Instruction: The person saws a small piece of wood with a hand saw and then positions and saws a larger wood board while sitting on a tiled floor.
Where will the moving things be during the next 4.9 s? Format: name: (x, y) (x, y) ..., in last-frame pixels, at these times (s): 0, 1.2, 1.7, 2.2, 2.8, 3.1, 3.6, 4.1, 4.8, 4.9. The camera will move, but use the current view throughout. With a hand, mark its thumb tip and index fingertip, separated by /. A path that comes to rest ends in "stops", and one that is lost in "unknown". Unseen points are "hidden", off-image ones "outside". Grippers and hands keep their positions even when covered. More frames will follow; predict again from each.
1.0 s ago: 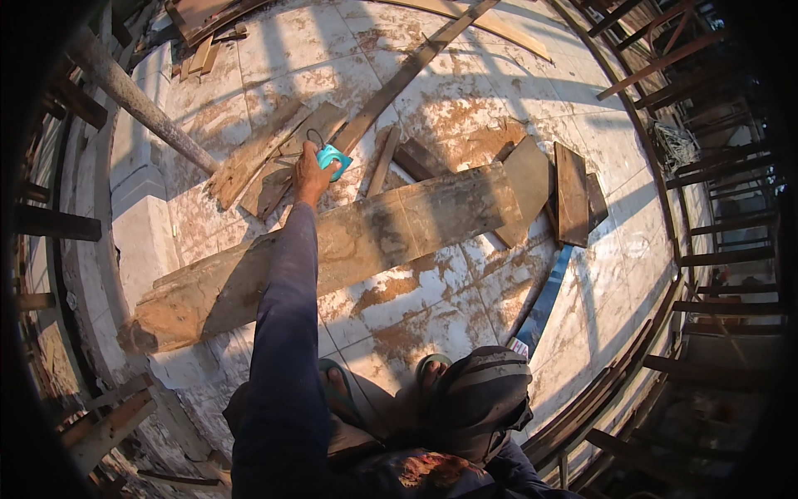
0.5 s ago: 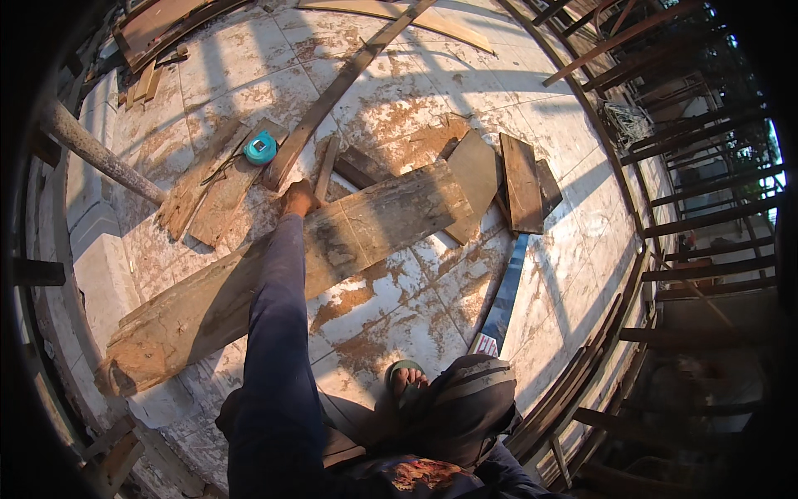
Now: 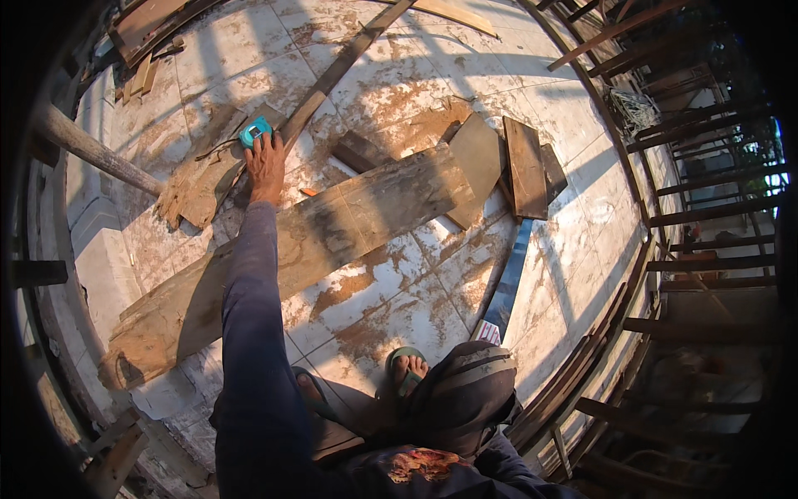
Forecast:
hand saw with white handle: (506, 287) (535, 300) (529, 322) (414, 278) (415, 301) (422, 309) (403, 280) (373, 236) (384, 252) (386, 257)
long weathered wood board: (299, 247) (299, 247) (297, 263) (300, 267) (297, 264) (294, 259) (299, 258) stops
left hand: (283, 152)/(282, 142) (275, 227)/(253, 238) (279, 240)/(262, 217) (307, 270)/(296, 238) (301, 255)/(288, 222) (302, 240)/(273, 203) (303, 238)/(275, 216) (317, 242)/(281, 224) (313, 248)/(281, 226) (311, 249)/(278, 227)
right hand: (435, 378)/(435, 362) (513, 345)/(531, 335) (519, 378)/(528, 367) (445, 329)/(448, 304) (446, 355)/(449, 325) (459, 371)/(459, 342) (434, 341)/(432, 312) (402, 291)/(405, 257) (409, 315)/(416, 278) (418, 328)/(422, 293)

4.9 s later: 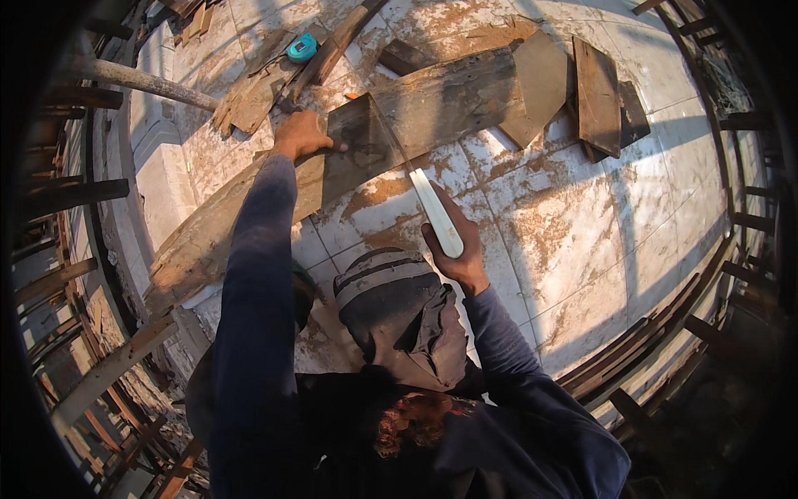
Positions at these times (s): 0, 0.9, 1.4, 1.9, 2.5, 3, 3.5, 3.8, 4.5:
hand saw with white handle: (401, 152) (392, 96) (397, 106) (380, 124) (443, 216) (444, 222) (443, 221) (374, 90) (360, 68)
long weathered wood board: (324, 155) (338, 158) (341, 148) (334, 151) (327, 151) (317, 159) (324, 161) (330, 146) (324, 138)
left hand: (344, 151)/(318, 132) (357, 149)/(329, 123) (351, 144)/(323, 125) (325, 148)/(308, 128) (340, 152)/(315, 128) (336, 154)/(307, 133) (336, 151)/(308, 130) (333, 150)/(312, 125) (316, 133)/(312, 117)
right hand: (433, 239)/(441, 199) (440, 199)/(447, 162) (429, 190)/(433, 144) (417, 216)/(423, 169) (475, 303)/(479, 268) (480, 315)/(487, 282) (485, 319)/(492, 293) (408, 176)/(415, 144) (418, 163)/(418, 112)

